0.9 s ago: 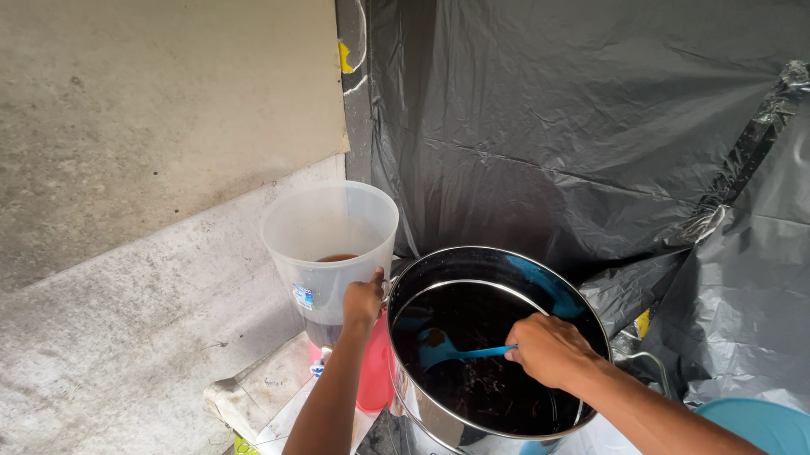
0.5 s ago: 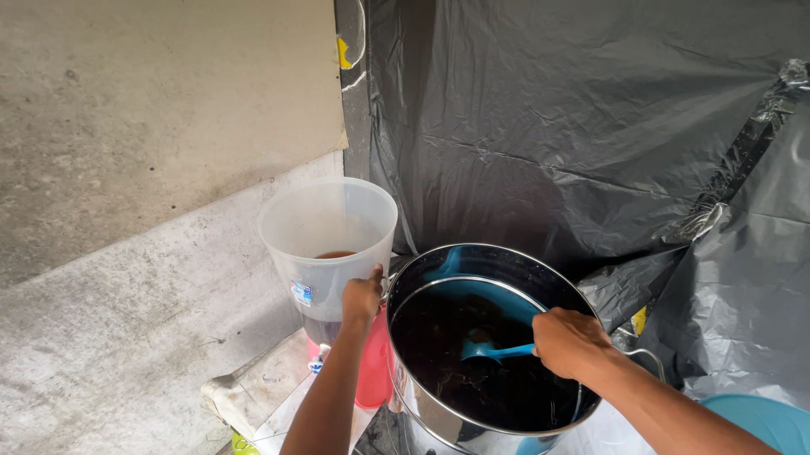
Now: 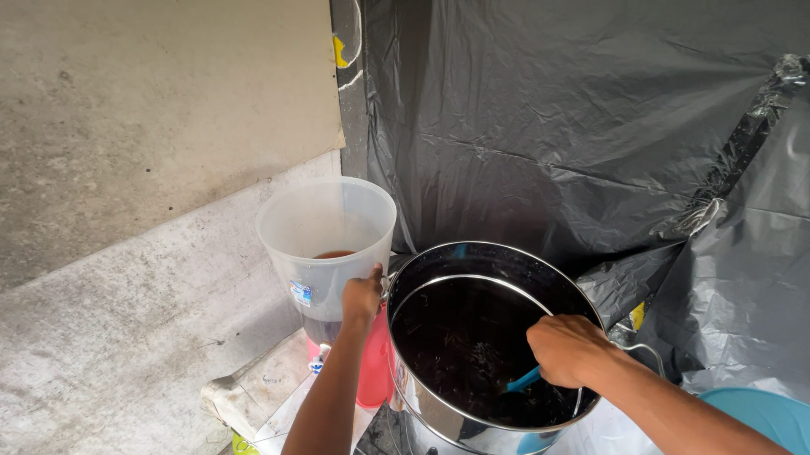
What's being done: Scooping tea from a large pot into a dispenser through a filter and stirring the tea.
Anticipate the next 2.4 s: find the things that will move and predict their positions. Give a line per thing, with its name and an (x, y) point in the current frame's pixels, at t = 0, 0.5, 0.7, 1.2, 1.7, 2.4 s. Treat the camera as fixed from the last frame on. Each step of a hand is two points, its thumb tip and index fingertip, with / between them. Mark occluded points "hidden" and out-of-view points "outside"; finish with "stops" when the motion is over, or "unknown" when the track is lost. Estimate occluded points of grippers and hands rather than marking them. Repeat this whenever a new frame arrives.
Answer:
blue plastic ladle: (524, 380) (497, 397) (478, 389) (467, 351) (509, 359) (519, 400)
right hand: (555, 362)/(558, 367) (526, 384)/(543, 389) (507, 374)/(523, 387) (507, 349)/(515, 360) (554, 354)/(553, 365) (548, 379)/(571, 371)

